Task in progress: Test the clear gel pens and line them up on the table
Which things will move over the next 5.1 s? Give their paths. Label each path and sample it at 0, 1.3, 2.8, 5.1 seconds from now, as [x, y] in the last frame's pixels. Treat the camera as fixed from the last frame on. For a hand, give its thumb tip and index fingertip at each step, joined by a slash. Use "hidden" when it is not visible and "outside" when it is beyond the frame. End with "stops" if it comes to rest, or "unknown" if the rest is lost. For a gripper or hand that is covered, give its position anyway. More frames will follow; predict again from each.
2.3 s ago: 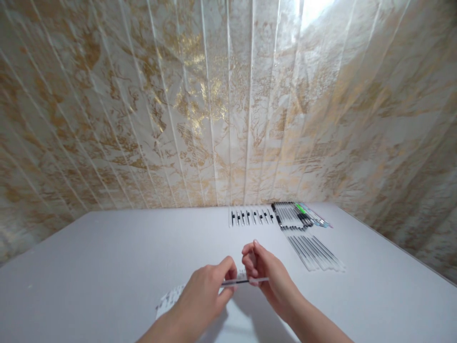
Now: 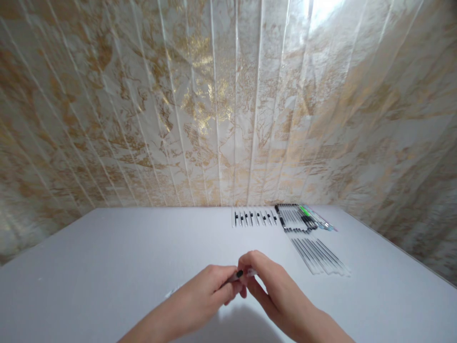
clear gel pen: [233, 277] [232, 281] [210, 280] [301, 249]
left hand: [241, 283]/[241, 302] [240, 281]/[245, 300] [231, 279]/[241, 285] unknown
right hand: [246, 277]/[243, 282] [237, 275]/[243, 292] [235, 272]/[245, 301] [282, 248]/[282, 250]

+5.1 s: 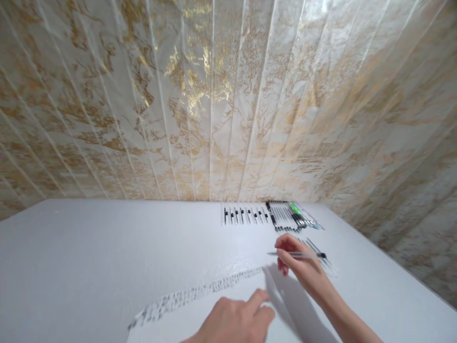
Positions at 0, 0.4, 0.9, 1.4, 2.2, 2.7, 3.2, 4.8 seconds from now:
clear gel pen: [298, 254] [290, 267] [289, 268] [289, 268] [293, 273] [263, 286] [260, 292] [324, 255]
right hand: [277, 254]/[277, 255] [267, 264]/[271, 270] [266, 268]/[269, 274] [267, 268]/[271, 273] [268, 266]/[268, 271] [260, 283]/[250, 284] [253, 294]/[247, 285] [324, 237]/[317, 239]

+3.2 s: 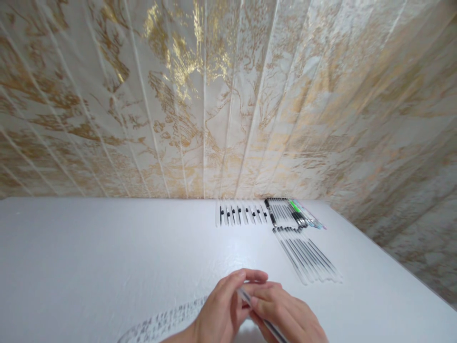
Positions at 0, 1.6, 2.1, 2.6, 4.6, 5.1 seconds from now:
clear gel pen: [263, 316] [328, 258] hidden hidden hidden hidden
clear gel pen: hidden [216, 215] [216, 215] [215, 212] [193, 230] [207, 238]
black ink refill: hidden [220, 216] [220, 216] [220, 216] hidden [215, 237]
right hand: [253, 317]/[247, 308] [329, 239]/[320, 240] [237, 278]/[226, 269] [233, 264]/[227, 252] [226, 253]/[213, 240] [233, 231]/[231, 239]

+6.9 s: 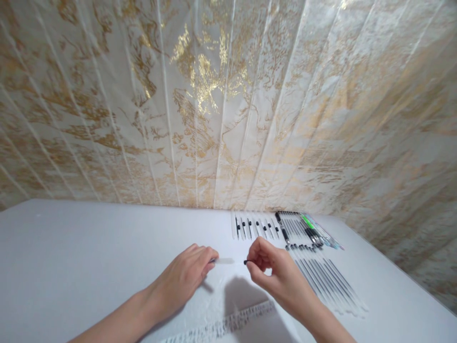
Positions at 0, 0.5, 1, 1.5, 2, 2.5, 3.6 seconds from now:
clear gel pen: [210, 261] [213, 265] [227, 283] [222, 275] [223, 274] [223, 271] [225, 276]
left hand: [214, 265]/[217, 266] [219, 271]/[222, 273] [236, 285]/[232, 305] [226, 279]/[229, 288] [222, 278]/[227, 286] [222, 276]/[226, 286] [218, 283]/[224, 294]
right hand: [252, 269]/[252, 270] [241, 270]/[238, 268] [250, 262]/[257, 276] [243, 269]/[254, 282] [238, 270]/[252, 287] [238, 266]/[251, 284] [239, 268]/[247, 285]

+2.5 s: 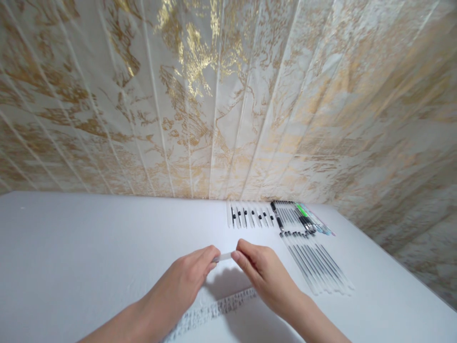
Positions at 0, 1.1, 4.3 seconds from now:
clear gel pen: [217, 258] [219, 262] [322, 303]
left hand: [216, 263]/[220, 272] [213, 269]/[219, 279] [214, 324]/[224, 286]
right hand: [233, 253]/[245, 269] [234, 254]/[241, 270] [292, 297]/[283, 290]

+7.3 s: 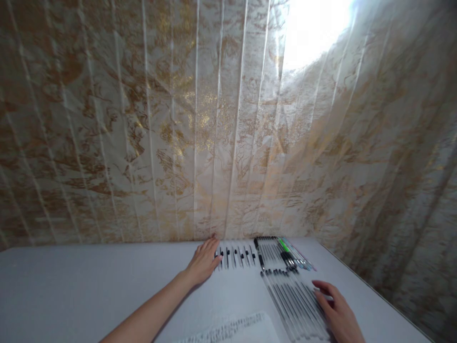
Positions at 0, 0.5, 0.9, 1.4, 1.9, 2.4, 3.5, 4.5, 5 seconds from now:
clear pen barrel: hidden hidden hidden [145, 302] [141, 309] [135, 297] [137, 288] [155, 290] [160, 298]
black ink refill: [215, 258] [215, 258] [215, 258] [215, 258] [215, 258] [171, 318] [184, 282] hidden hidden
black pen end plug: [222, 253] [222, 253] [222, 253] [219, 258] hidden hidden hidden [200, 283] [198, 284]
left hand: [220, 256]/[221, 242] [198, 269]/[208, 262] [159, 321]/[185, 308] [150, 312]/[170, 305] [154, 306]/[171, 305] [156, 290]/[164, 292] [151, 288]/[158, 288] [161, 290]/[169, 289] [168, 297]/[176, 296]
right hand: [316, 290]/[313, 285] [319, 290]/[317, 284] [252, 302]/[246, 288] [216, 252]/[208, 254] [201, 298]/[187, 297] [198, 302]/[190, 306] [206, 284]/[200, 286] [188, 292]/[191, 283] [184, 291]/[190, 290]

